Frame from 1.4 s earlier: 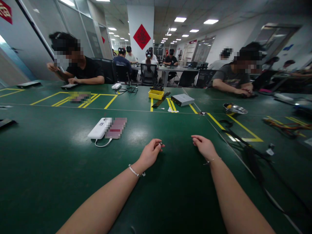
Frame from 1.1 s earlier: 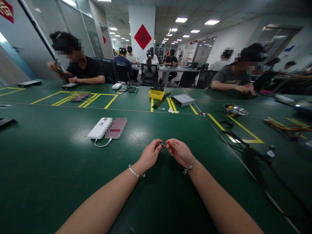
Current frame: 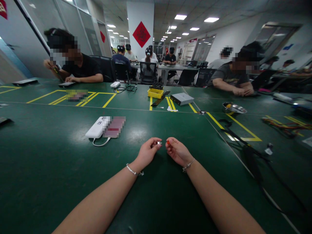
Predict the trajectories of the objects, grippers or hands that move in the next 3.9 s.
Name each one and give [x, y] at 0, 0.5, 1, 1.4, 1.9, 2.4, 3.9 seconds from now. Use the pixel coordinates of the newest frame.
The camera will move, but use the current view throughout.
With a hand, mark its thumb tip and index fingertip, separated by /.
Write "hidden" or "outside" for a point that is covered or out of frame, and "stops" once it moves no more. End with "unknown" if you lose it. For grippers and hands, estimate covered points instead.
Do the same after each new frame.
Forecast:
small black and silver switch body: [159, 143] [160, 143] [160, 144] [159, 143] [159, 144] [159, 143] [216, 145]
small orange plastic cap: [168, 141] [165, 142] [166, 143] [165, 143] [162, 143] [162, 142] [218, 145]
right hand: [169, 140]/[168, 141] [167, 142]/[165, 141] [168, 142]/[166, 142] [166, 144]/[165, 142] [163, 143]/[162, 142] [163, 143]/[160, 140] [179, 140]/[176, 136]

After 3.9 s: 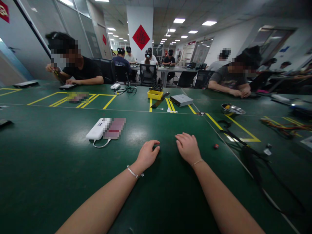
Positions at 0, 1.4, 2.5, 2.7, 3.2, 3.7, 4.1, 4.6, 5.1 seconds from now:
small black and silver switch body: [215, 146] hidden [158, 144] [158, 146] stops
small orange plastic cap: [217, 146] hidden hidden hidden [165, 148] [166, 148] [166, 144] [167, 146] [162, 145]
right hand: [179, 142]/[175, 137] [207, 140]/[205, 141] [203, 143]/[203, 144] [181, 139]/[180, 141] [166, 147]/[165, 146] [167, 146]/[167, 146] [169, 143]/[164, 145] [168, 145]/[166, 143] [163, 146]/[163, 144]

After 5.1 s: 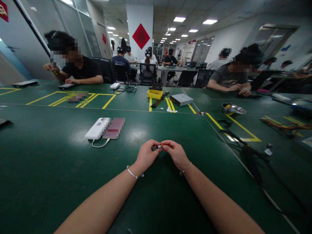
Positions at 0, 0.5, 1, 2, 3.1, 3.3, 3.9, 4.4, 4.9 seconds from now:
small black and silver switch body: [159, 146] [157, 145] [178, 145] [216, 147] hidden hidden [159, 147] [156, 143] [155, 143]
small orange plastic cap: [161, 145] [159, 143] [195, 135] [218, 147] [218, 147] [218, 147] [218, 147] hidden hidden
left hand: [160, 149]/[160, 147] [157, 146]/[157, 146] [157, 146]/[155, 140] [156, 149]/[157, 140] [157, 152]/[159, 144] [157, 152]/[159, 144] [161, 153]/[161, 144] [156, 145]/[157, 142] [154, 146]/[155, 141]
right hand: [163, 146]/[162, 144] [161, 147]/[158, 142] [196, 136]/[195, 134] [162, 150]/[159, 142] [217, 145]/[219, 147] [216, 146]/[218, 147] [163, 145]/[162, 146] [201, 139]/[207, 136] [213, 144]/[212, 143]

